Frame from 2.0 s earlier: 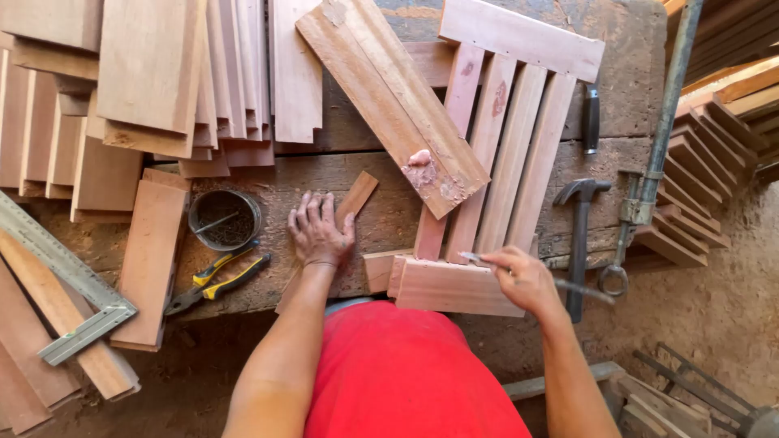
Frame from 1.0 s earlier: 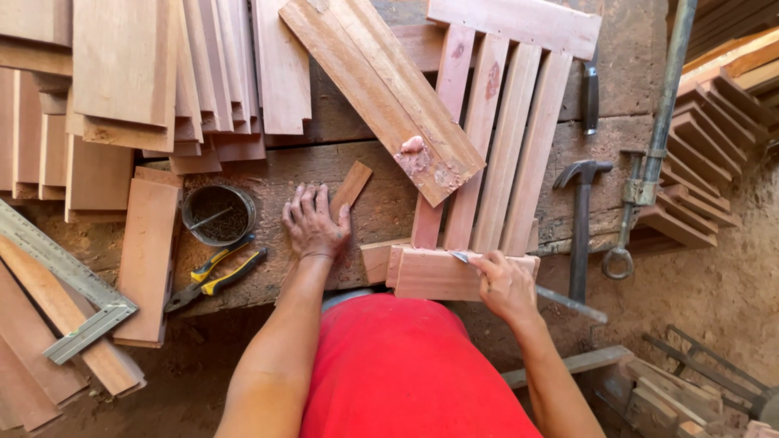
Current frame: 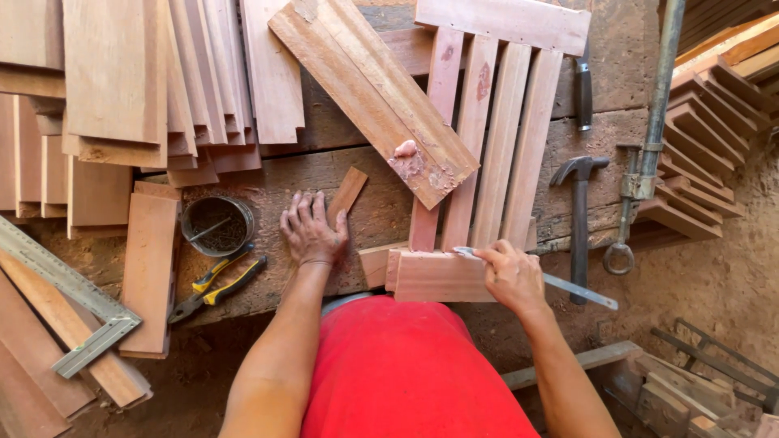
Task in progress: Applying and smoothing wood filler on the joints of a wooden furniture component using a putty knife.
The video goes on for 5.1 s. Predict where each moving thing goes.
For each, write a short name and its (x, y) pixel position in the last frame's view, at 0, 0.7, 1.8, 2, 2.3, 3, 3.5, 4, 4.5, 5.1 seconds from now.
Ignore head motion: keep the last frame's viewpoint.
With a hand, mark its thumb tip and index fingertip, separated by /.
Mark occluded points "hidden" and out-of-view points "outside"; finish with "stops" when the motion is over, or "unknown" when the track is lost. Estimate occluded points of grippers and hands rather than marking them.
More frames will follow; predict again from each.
long thin metal blade (putty knife): (536, 276) (535, 273) (468, 202) (475, 205) (556, 265) (565, 265) (575, 268) (589, 253) (497, 183) (498, 194)
right hand: (489, 262)/(479, 260) (491, 261)/(478, 255) (421, 185)/(413, 170) (435, 199)/(419, 192) (532, 262)/(519, 246) (514, 260)/(503, 260) (526, 260)/(516, 262) (541, 241)/(529, 236) (451, 171)/(438, 158) (460, 184)/(445, 174)

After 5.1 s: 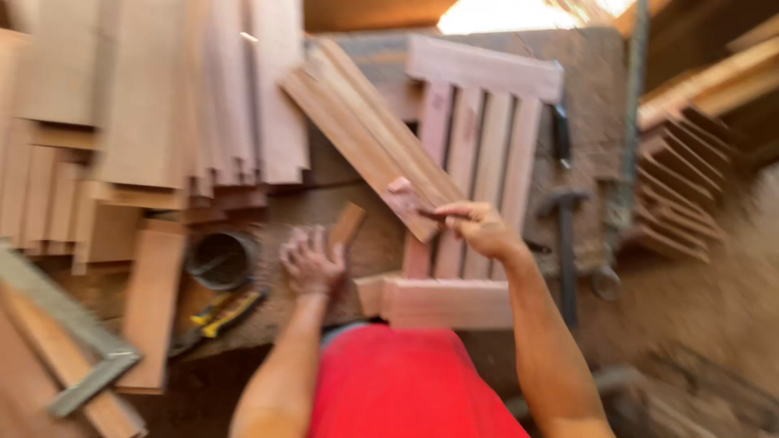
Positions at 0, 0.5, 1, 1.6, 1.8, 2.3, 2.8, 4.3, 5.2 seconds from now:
long thin metal blade (putty knife): (487, 231) (582, 331) (591, 319) (594, 308) (584, 325) (591, 312) (597, 316) (551, 320) (484, 293)
right hand: (451, 223)/(436, 214) (538, 314)/(529, 303) (541, 308)/(531, 304) (541, 299)/(532, 296) (535, 315)/(524, 309) (543, 303)/(534, 296) (546, 302)/(536, 297) (514, 308)/(507, 293) (433, 291)/(427, 286)

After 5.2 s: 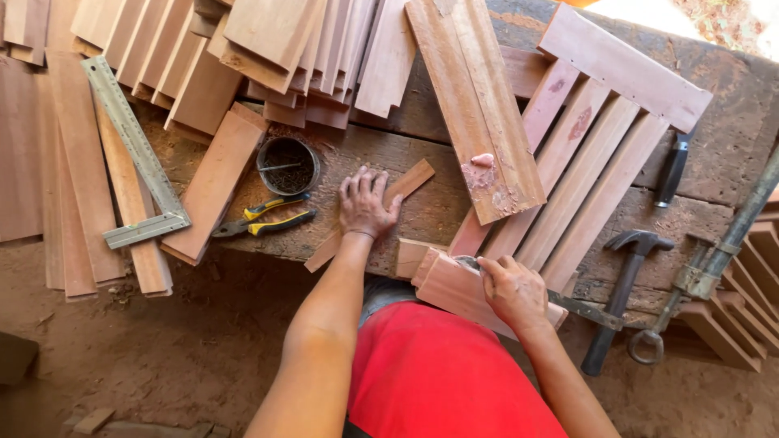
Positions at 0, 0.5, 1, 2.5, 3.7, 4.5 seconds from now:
long thin metal blade (putty knife): (542, 293) (550, 302) (542, 303) (522, 302) (539, 305) (518, 295)
right hand: (488, 272)/(483, 265) (496, 280)/(493, 271) (500, 286)/(493, 272) (480, 283)/(466, 272) (494, 282)/(484, 275) (479, 278)/(466, 268)

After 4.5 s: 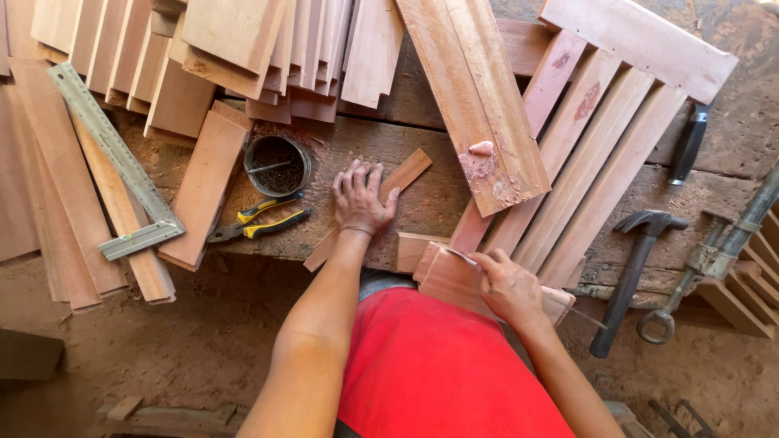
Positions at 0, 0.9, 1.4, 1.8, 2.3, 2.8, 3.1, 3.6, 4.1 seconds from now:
long thin metal blade (putty knife): (527, 288) (566, 311) (579, 297) (589, 301) (592, 317) (563, 313) (561, 318) (576, 304) (567, 287)
right hand: (485, 272)/(471, 262) (520, 293)/(514, 276) (525, 279)/(520, 271) (537, 284)/(530, 277) (551, 296)/(543, 285) (518, 291)/(510, 278) (514, 291)/(505, 281) (523, 283)/(513, 276) (522, 272)/(515, 270)

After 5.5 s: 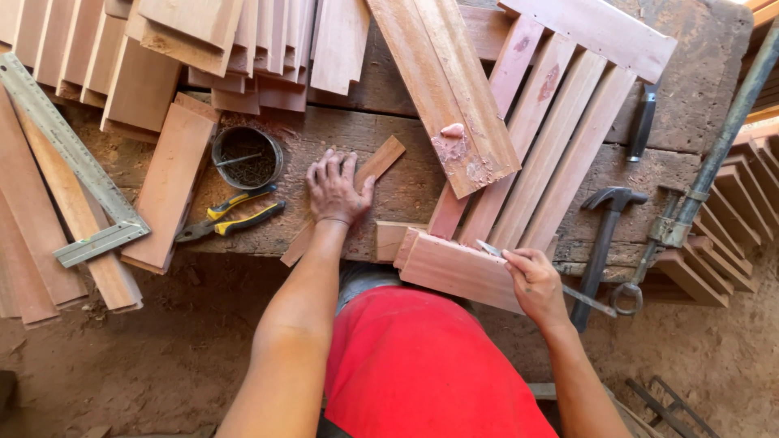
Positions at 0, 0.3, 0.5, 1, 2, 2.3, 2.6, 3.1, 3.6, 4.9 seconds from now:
long thin metal blade (putty knife): (547, 280) (542, 257) (552, 254) (573, 255) (550, 304) (539, 298) (541, 287) (538, 290) (541, 279) (512, 189)
right hand: (508, 264)/(501, 253) (500, 257)/(492, 250) (501, 256)/(491, 251) (519, 261)/(511, 257) (507, 278)/(494, 271) (501, 274)/(488, 264) (502, 266)/(490, 256) (495, 270)/(482, 263) (498, 261)/(488, 251) (480, 160)/(465, 145)

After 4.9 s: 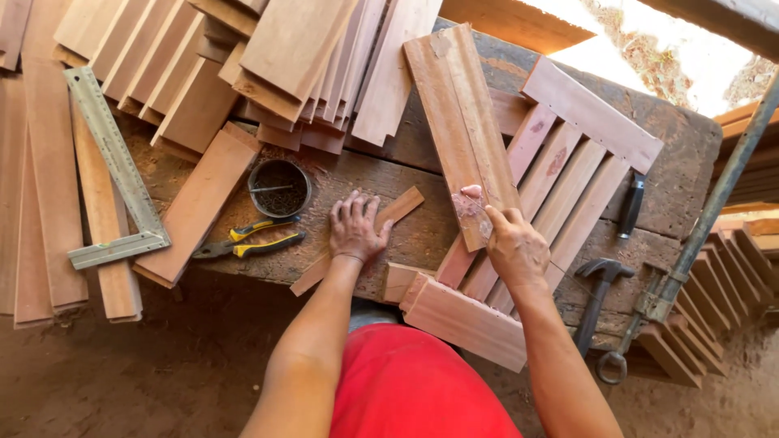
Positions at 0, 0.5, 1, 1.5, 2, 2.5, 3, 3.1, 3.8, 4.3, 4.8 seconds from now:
long thin metal blade (putty knife): (526, 255) (520, 254) (538, 283) (520, 351) (549, 351) (532, 360) (534, 357) (541, 354) (536, 343) (545, 341) (553, 345)
right hand: (499, 225)/(487, 210) (493, 232)/(481, 221) (499, 264)/(487, 256) (490, 326)/(484, 314) (503, 327)/(492, 319) (492, 331)/(481, 320) (493, 332)/(486, 325) (500, 330)/(490, 322) (489, 321)/(488, 311) (499, 323)/(498, 316) (509, 325)/(507, 319)

